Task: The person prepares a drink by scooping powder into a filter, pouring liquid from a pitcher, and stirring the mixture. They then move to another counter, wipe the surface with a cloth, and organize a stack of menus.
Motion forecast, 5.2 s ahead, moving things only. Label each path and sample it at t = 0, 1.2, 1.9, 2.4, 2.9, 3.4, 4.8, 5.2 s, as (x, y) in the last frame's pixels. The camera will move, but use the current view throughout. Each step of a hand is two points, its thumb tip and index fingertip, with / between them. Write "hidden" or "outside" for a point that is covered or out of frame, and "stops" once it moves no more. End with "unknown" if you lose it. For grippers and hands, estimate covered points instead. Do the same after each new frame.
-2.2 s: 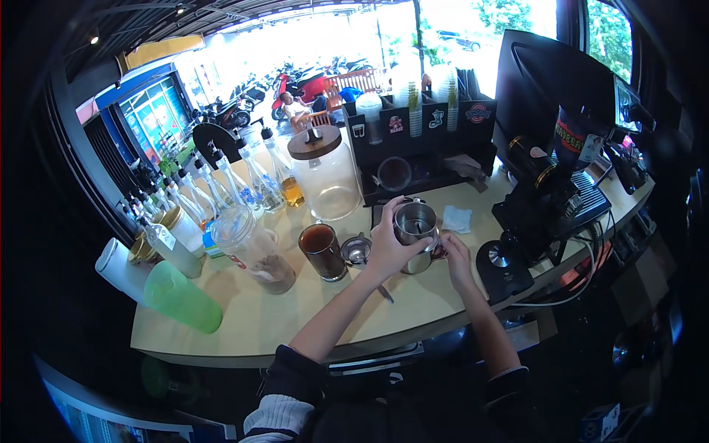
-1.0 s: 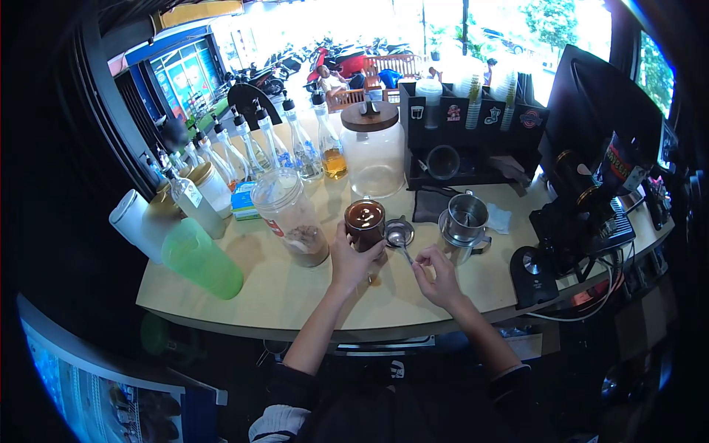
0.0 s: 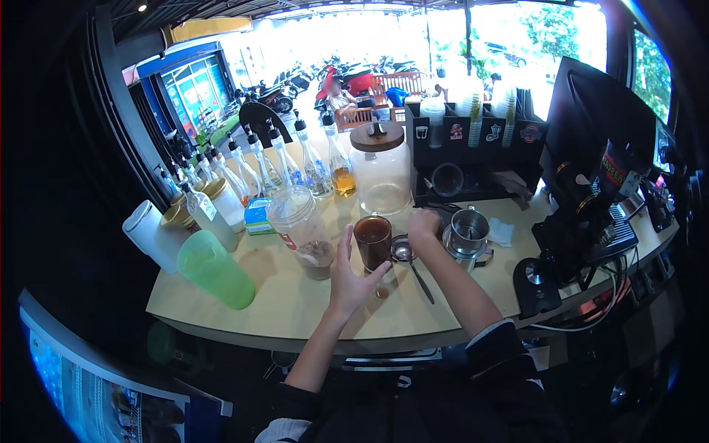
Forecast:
dark grey cleaning cloth: (440, 214) (444, 184) (415, 431) outside (618, 437) hidden (685, 284) (681, 237)
left hand: (386, 262)/(348, 223) (405, 259)/(372, 214) (390, 371)/(401, 353) (467, 420)/(474, 406) (604, 392)/(605, 387) (648, 375)/(651, 360) (669, 271)/(668, 268) (670, 219)/(667, 214)
right hand: (418, 220)/(423, 218) (456, 138)/(454, 144) (438, 331)/(429, 326) (480, 426)/(484, 407) (612, 422)/(618, 417) unknown

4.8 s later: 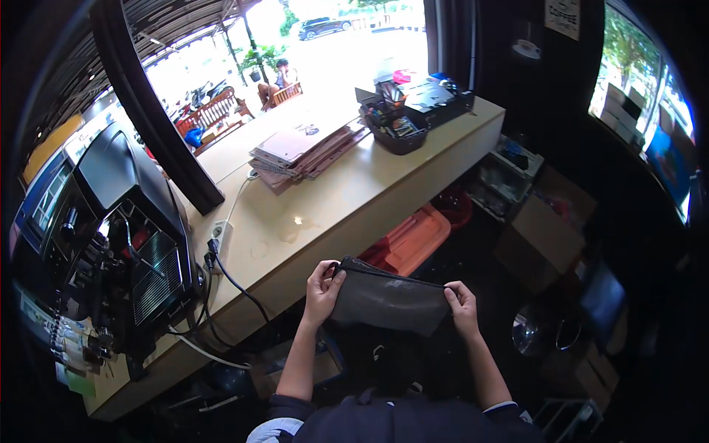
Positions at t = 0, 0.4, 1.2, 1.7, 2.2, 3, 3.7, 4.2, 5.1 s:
dark grey cleaning cloth: (388, 300) (376, 199) (317, 219) (282, 235) (344, 199) (357, 195) (277, 214) (343, 206) (303, 255)
left hand: (343, 270)/(341, 263) (333, 157)/(326, 153) (256, 299)/(237, 297) (239, 325)/(223, 324) (246, 279)/(232, 275) (257, 253)/(245, 249) (236, 298)/(224, 295) (267, 236)/(257, 229) (246, 273)/(238, 267)
right hand: (445, 287)/(442, 287) (419, 188)/(418, 186) (285, 203)/(281, 194) (249, 232)/(244, 238) (320, 198)/(309, 189) (342, 191)/(328, 184) (245, 221)/(238, 207) (322, 211)/(312, 194) (271, 235)/(275, 238)

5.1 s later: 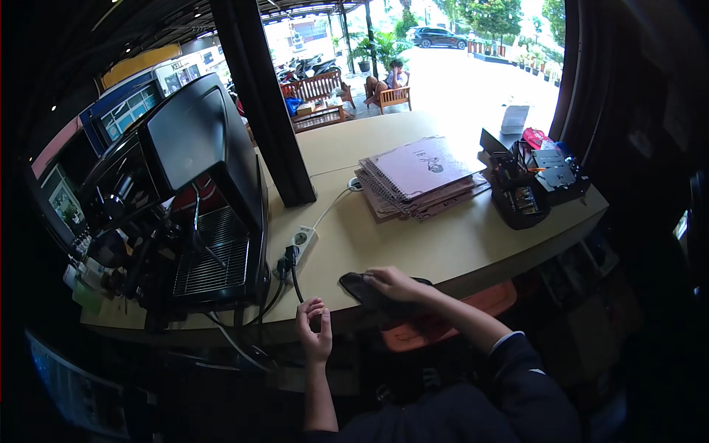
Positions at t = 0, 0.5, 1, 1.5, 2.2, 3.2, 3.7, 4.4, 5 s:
dark grey cleaning cloth: (382, 295) (324, 252) stops
pink spiral-bound menu: (421, 167) (421, 167) (427, 168) (440, 173) (433, 245) (427, 242) stops
left hand: (325, 307)/(317, 297) (331, 303)/(317, 290) (404, 257)/(392, 245) (425, 221)/(389, 206) (374, 239)/(368, 232) (370, 234)/(352, 222) (386, 234)/(368, 216) (390, 231)/(379, 215) (390, 231)/(377, 217)
right hand: (365, 276)/(367, 277) (357, 238)/(354, 203) (433, 195)/(426, 177) (458, 201)/(446, 189) (486, 208)/(486, 185) (455, 273)/(439, 238) (451, 268)/(436, 238) (404, 175)/(402, 160) (407, 167)/(408, 161)

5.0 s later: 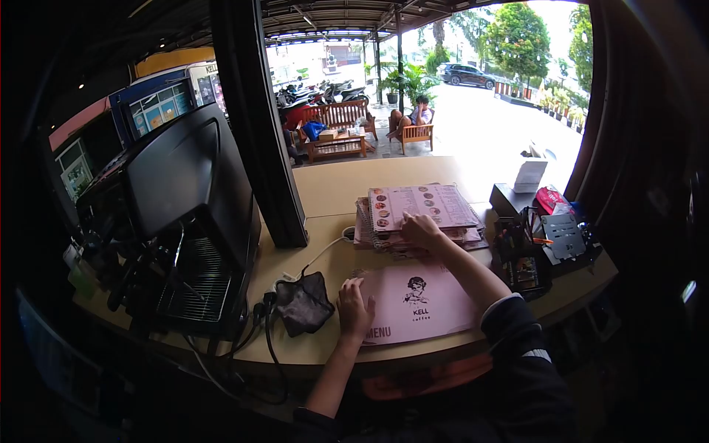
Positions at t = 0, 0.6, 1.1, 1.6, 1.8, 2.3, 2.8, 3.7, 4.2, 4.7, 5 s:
pink spiral-bound menu: (421, 206) (405, 187) (416, 206) (395, 216) (368, 210) (473, 234) (490, 271) (439, 301) (419, 301) stops
left hand: (372, 295)/(360, 278) (371, 291)/(363, 277) (395, 276)/(375, 258) (360, 290)/(356, 282) (361, 285)/(348, 268) (388, 277)/(409, 249) (398, 286)/(415, 258) (380, 298)/(352, 272) (368, 310)/(342, 283) (380, 306)/(367, 279) (391, 311)/(377, 289)
right hand: (403, 225)/(405, 219) (445, 177)/(437, 166) (491, 180)/(485, 165) (499, 207)/(484, 191) (494, 265)/(454, 255) (555, 264)/(546, 250) (601, 292)/(592, 285) (508, 283)/(497, 279) (485, 283)/(476, 277) (466, 305)/(464, 295) (421, 290)/(423, 273)

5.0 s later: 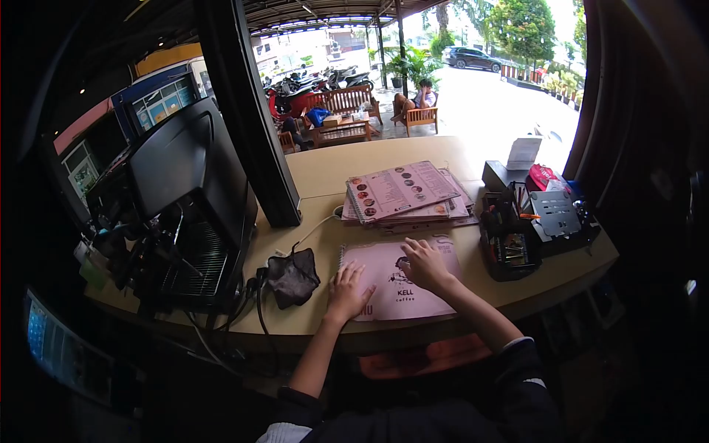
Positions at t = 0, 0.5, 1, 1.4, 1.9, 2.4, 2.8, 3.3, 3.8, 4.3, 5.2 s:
pink spiral-bound menu: (401, 190) (399, 190) (462, 215) (447, 267) (394, 242) (400, 244) (410, 245) (411, 246) (414, 249) stops
left hand: (374, 284)/(361, 263) (373, 283)/(359, 264) (370, 279)/(358, 261) (384, 257)/(378, 251) (326, 261)/(322, 249) (324, 260)/(327, 252) (326, 261)/(337, 255) (329, 265)/(339, 261) (342, 265)/(346, 265) (355, 272)/(347, 275) (346, 264)/(353, 276)
right hand: (403, 264)/(406, 247) (368, 222)/(365, 207) (536, 185)/(516, 185) (537, 196)/(518, 198) (477, 223)/(449, 214) (480, 217)/(459, 209) (492, 221)/(472, 210) (491, 225)/(469, 212) (488, 232)/(465, 207) (487, 240)/(467, 213) (491, 238)/(473, 211)

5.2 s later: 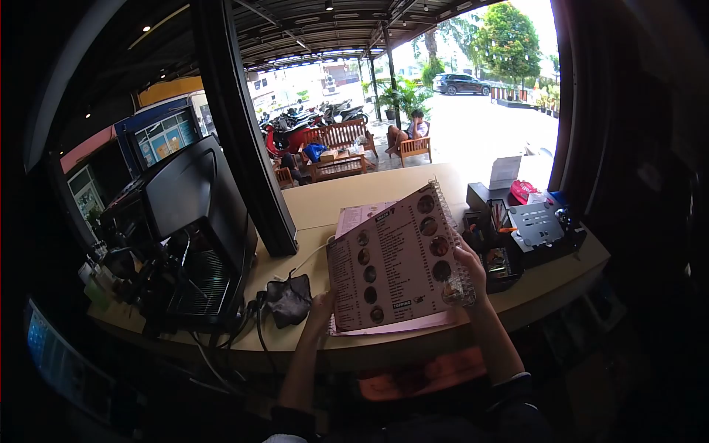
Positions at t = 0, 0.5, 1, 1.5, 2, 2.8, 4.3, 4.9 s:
pink spiral-bound menu: (394, 266) (341, 229) (338, 255) (345, 261) (378, 280) (411, 281) (394, 271) (390, 280)
left hand: (335, 284)/(343, 295) (268, 265)/(286, 257) (267, 279)/(285, 272) (268, 282)/(286, 276) (252, 266)/(263, 260) (353, 275)/(334, 260) (340, 262)/(339, 256) (338, 272)/(331, 266)
right hand: (457, 247)/(441, 226) (459, 236)/(441, 216) (401, 266)/(384, 276) (442, 259)/(430, 260) (499, 253)/(498, 246) (475, 264)/(467, 262) (448, 253)/(446, 246) (445, 258)/(446, 249)

